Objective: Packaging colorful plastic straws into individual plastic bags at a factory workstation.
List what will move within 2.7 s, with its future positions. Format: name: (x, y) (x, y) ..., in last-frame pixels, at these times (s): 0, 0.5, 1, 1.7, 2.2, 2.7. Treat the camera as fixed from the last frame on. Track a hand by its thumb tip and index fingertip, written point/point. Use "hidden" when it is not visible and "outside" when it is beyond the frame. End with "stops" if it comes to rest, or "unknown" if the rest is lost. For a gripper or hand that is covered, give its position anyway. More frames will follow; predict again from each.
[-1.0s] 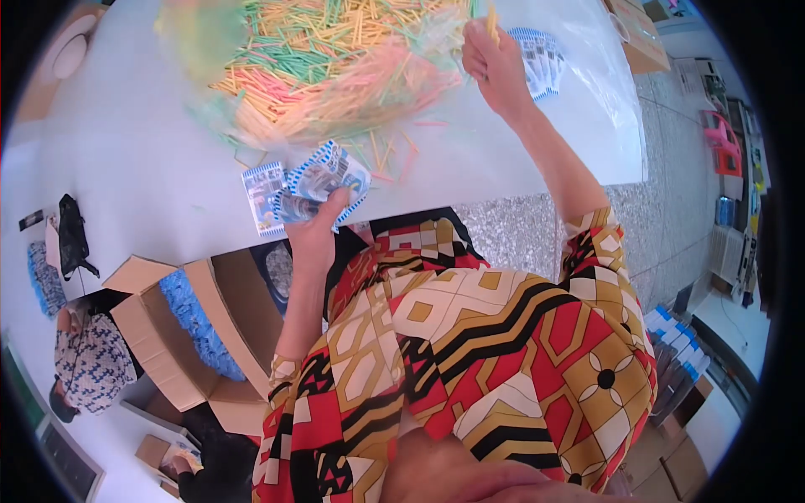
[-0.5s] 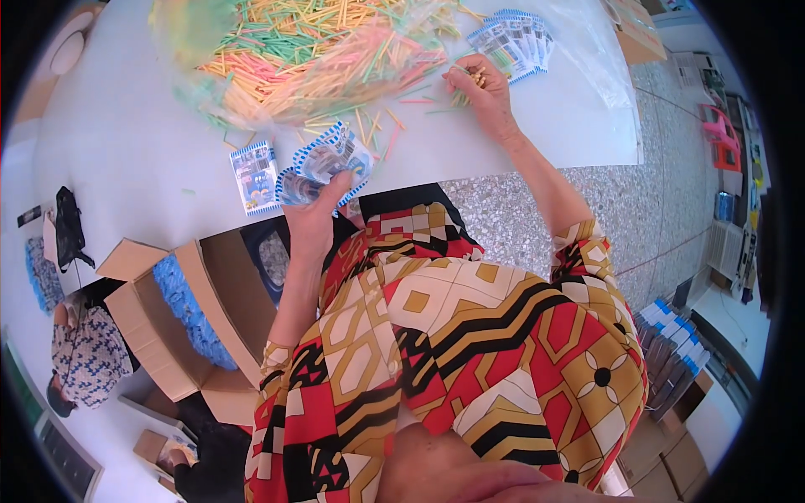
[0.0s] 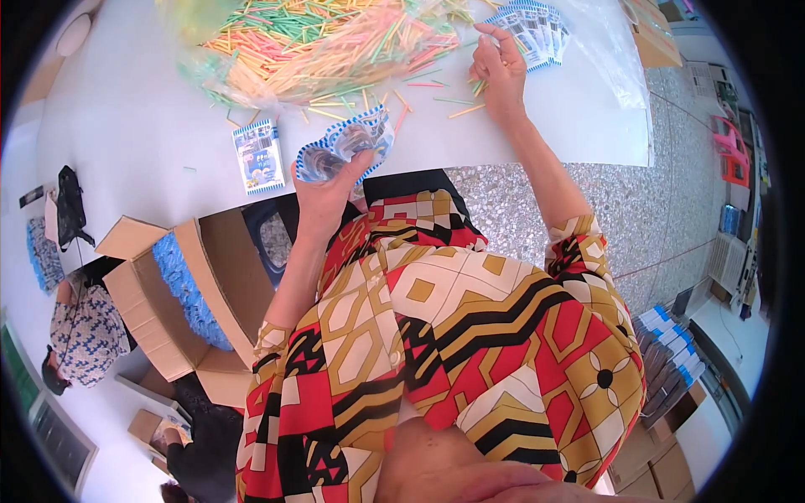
bunch of blue-and-white plastic bags: (345, 146) (349, 151) (292, 139) (280, 154) (312, 143) (320, 145)
handful of colorful straws: (481, 79) (432, 78) (377, 133) (343, 137) (309, 142) (309, 129)
left hand: (366, 154)/(360, 143) (360, 159)/(355, 148) (310, 142)/(302, 144) (307, 154)/(308, 150) (319, 150)/(316, 146) (332, 152)/(327, 148)
right hand: (478, 42)/(471, 31) outside (329, 134)/(310, 117) (317, 153)/(311, 149) (317, 5)/(269, 40) (302, 7)/(266, 43)

